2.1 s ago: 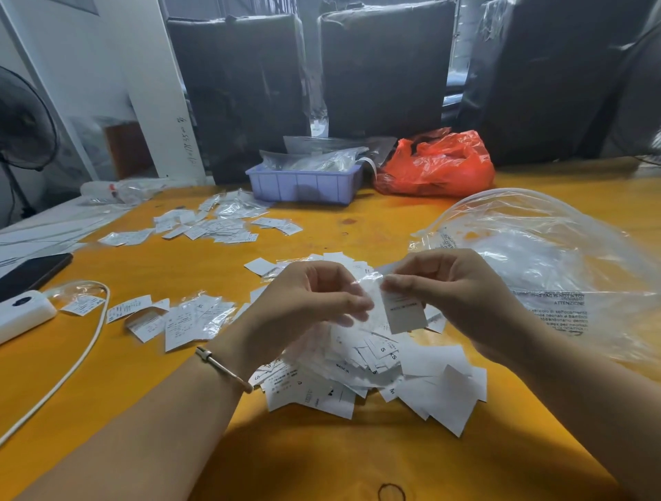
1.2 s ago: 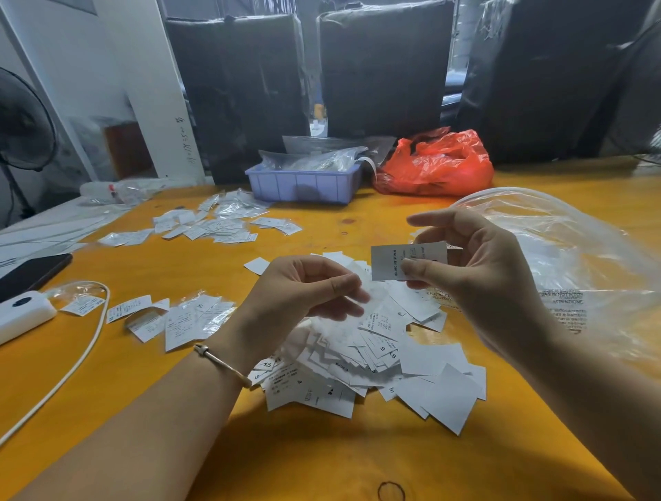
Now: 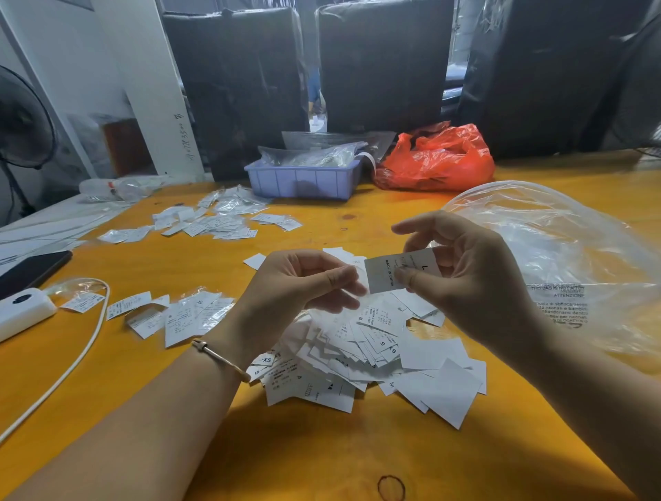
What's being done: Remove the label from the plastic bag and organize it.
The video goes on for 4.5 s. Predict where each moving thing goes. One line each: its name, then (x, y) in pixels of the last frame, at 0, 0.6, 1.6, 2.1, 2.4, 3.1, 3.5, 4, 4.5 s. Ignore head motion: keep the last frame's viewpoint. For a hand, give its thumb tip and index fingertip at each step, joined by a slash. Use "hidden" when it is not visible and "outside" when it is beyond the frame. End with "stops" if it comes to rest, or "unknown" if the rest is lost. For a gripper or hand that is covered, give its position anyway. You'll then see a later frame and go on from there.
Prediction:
white paper label marked L: (403, 271) (410, 254) (393, 286) (411, 251) (406, 250) (404, 241) (400, 243) (394, 265) (382, 285)
left hand: (359, 267)/(365, 273) (358, 277)/(364, 280) (359, 275)/(365, 278) (353, 262)/(365, 274) (353, 267)/(363, 274) (358, 272)/(366, 280) (357, 270)/(368, 276) (355, 265)/(366, 274) (364, 280)/(369, 285)
right hand: (396, 271)/(392, 232) (402, 254)/(407, 214) (387, 287)/(379, 245) (414, 251)/(402, 229) (402, 254)/(400, 219) (398, 251)/(396, 211) (404, 253)/(392, 216) (401, 271)/(380, 247) (393, 283)/(366, 263)

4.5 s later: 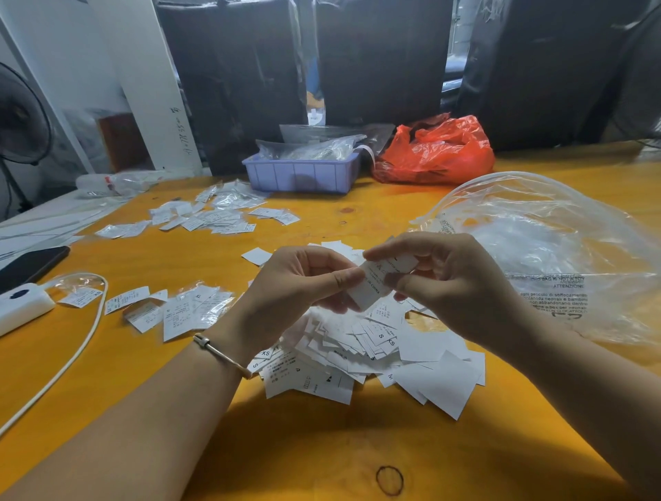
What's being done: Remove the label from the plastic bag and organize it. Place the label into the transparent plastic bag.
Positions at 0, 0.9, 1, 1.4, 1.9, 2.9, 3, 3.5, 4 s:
white paper label marked L: (380, 277) (345, 281) (345, 278) (369, 290) (333, 262) (211, 303) stops
small transparent plastic sleeve: (354, 288) (344, 282) (344, 279) (369, 289) (334, 260) (213, 302) stops
left hand: (362, 272)/(367, 277) (358, 262)/(361, 270) (357, 258)/(361, 266) (366, 277)/(365, 276) (321, 235)/(324, 239) (222, 273)/(224, 278) (225, 264)/(226, 269) (357, 288)/(349, 279) (327, 277)/(332, 278)
right hand: (391, 275)/(364, 255) (376, 268)/(368, 256) (371, 278)/(370, 259) (383, 261)/(387, 272) (380, 269)/(381, 273) (438, 246)/(437, 254) (467, 240)/(459, 243) (504, 252)/(497, 257) (495, 216)/(499, 215)

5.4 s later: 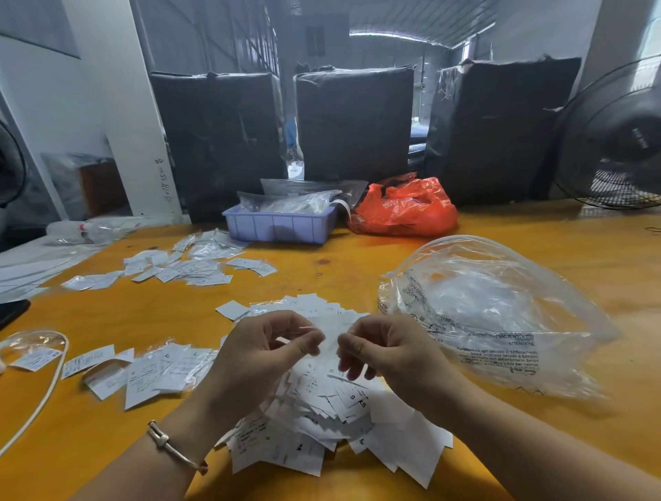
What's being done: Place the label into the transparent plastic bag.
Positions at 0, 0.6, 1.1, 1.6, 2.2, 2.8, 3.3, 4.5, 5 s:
white paper label marked M: hidden hidden hidden (364, 367) (355, 350) (363, 351) (367, 350) (361, 351) (364, 355)
small transparent plastic sleeve: (329, 339) (326, 332) (323, 324) (318, 325) (324, 338) (324, 341) stops
left hand: (322, 338)/(323, 342) (317, 326)/(312, 334) (314, 332)/(310, 326) (305, 330)/(301, 332) (315, 350)/(314, 346) (313, 341)/(309, 335) (317, 344)/(313, 337) (329, 344)/(327, 343) (314, 351)/(325, 342)
right hand: (338, 338)/(339, 356) (328, 354)/(338, 361) (336, 345)/(339, 340) (334, 379)/(340, 353) (351, 342)/(356, 341) (347, 356)/(341, 330) (352, 356)/(345, 335) (350, 355)/(350, 341) (352, 354)/(349, 341)

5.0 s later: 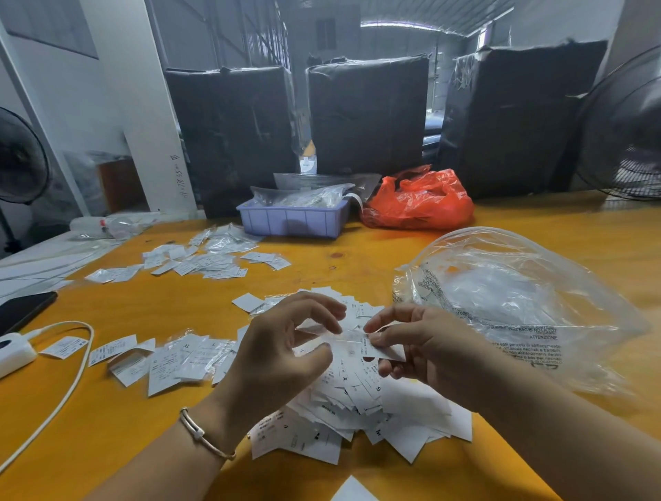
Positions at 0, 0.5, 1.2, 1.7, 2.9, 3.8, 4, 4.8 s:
white paper label marked M: (380, 347) (367, 333) (353, 314) (353, 315) (333, 362) (329, 329) (233, 320) (207, 357)
small transparent plastic sleeve: (344, 336) (339, 326) (348, 319) (349, 317) (333, 360) (329, 327) (235, 318) (211, 356)
left hand: (330, 343)/(341, 334) (330, 326)/(331, 297) (332, 324)/(323, 298) (318, 316)/(321, 298) (343, 333)/(338, 306) (315, 311)/(319, 315) (228, 284)/(231, 307) (204, 328)/(200, 324)
right hand: (368, 346)/(365, 333) (367, 327)/(370, 311) (376, 308)/(375, 304) (380, 314)/(375, 307) (355, 342)/(345, 326) (363, 324)/(365, 325) (384, 310)/(385, 313) (501, 306)/(494, 309)

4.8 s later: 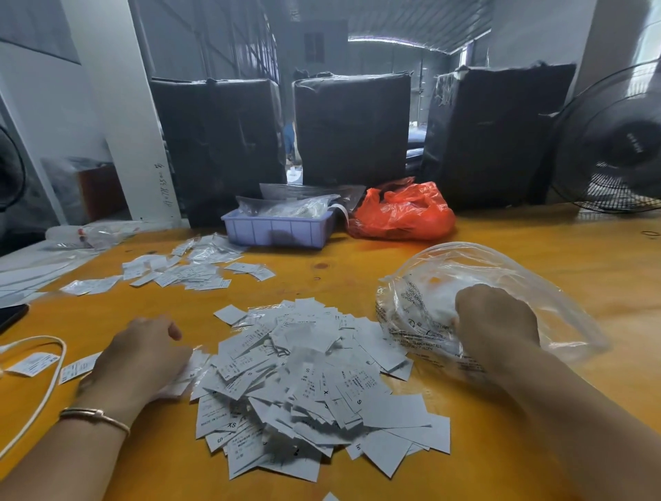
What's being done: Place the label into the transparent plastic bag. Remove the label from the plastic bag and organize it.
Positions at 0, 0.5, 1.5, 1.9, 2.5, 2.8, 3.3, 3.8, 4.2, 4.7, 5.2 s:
white paper label marked S: hidden hidden hidden hidden hidden hidden (363, 371) (363, 370) (365, 331) (373, 315) (373, 294)
small transparent plastic sleeve: hidden hidden (309, 337) (311, 342) (312, 341) (312, 339) (314, 338) (314, 336) (293, 316) (308, 328) (327, 335)
white printed paper label: hidden hidden (358, 385) (351, 388) (348, 353) stops
left hand: (183, 341)/(179, 337) (255, 321)/(258, 310) (298, 325)/(287, 341) (299, 333)/(299, 343) (304, 335)/(297, 343) (301, 331)/(297, 344) (303, 339)/(298, 337) (299, 335)/(291, 332) (298, 328)/(313, 331) (321, 350)/(320, 358) (329, 358)/(332, 350)
right hand: (478, 317)/(471, 320) (449, 280)/(459, 282) (367, 382)/(367, 364) (351, 398)/(359, 367) (358, 345)/(366, 338) (359, 342)/(367, 348) (347, 355)/(355, 337) (353, 376)/(356, 356) (355, 332)/(353, 341) (368, 307)/(371, 311) (376, 295)/(371, 248)

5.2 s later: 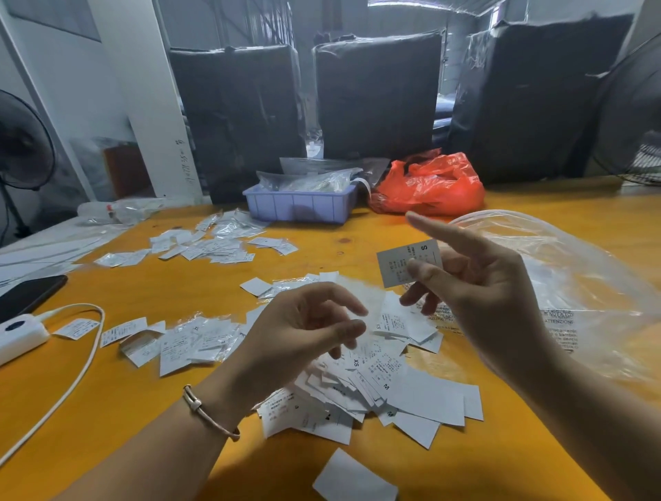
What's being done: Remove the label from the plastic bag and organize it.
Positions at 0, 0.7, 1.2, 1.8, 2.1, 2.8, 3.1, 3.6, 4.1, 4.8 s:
white paper label marked S: (409, 262) (397, 265) (394, 270) (388, 279) (387, 295) (367, 309) (355, 322) (362, 327) (327, 327) (180, 346)
small transparent plastic sleeve: (359, 304) (361, 310) (364, 313) (366, 315) (359, 314) (359, 319) (354, 323) (362, 327) (327, 325) (185, 342)
left hand: (362, 326)/(365, 319) (364, 328)/(367, 331) (367, 335)/(371, 337) (371, 334)/(372, 338) (364, 322)/(372, 330) (365, 320)/(370, 326) (363, 311)/(365, 319) (361, 324)/(364, 326) (329, 295)/(334, 303) (213, 308)/(208, 309)
right hand: (411, 264)/(408, 214) (399, 273)/(386, 259) (394, 274)/(378, 261) (388, 283)/(374, 271) (397, 287)/(374, 283) (386, 290)/(367, 272) (376, 300)/(365, 296) (377, 305)/(380, 299) (383, 295)/(377, 278) (416, 289)/(408, 282)

